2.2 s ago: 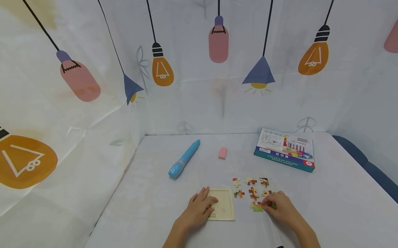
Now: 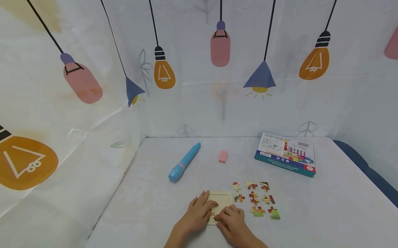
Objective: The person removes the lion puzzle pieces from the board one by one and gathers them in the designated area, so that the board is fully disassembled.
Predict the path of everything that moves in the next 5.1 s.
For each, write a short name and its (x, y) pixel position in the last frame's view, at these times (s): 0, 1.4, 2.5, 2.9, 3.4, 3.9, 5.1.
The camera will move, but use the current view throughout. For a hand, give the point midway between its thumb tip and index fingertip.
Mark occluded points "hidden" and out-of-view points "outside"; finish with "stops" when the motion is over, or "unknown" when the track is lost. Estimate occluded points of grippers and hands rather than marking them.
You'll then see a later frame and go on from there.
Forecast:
green and orange corner puzzle piece: (213, 216) (214, 217) (241, 207) (240, 211) stops
right hand: (216, 227) (217, 218) (246, 207) (247, 212) (242, 216) (242, 216) (243, 209)

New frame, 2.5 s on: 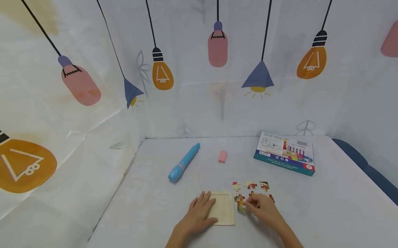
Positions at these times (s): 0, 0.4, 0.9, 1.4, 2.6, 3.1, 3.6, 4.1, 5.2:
right hand: (246, 207) (247, 212) (242, 216) (242, 216) (243, 209) (247, 208) (250, 207) stops

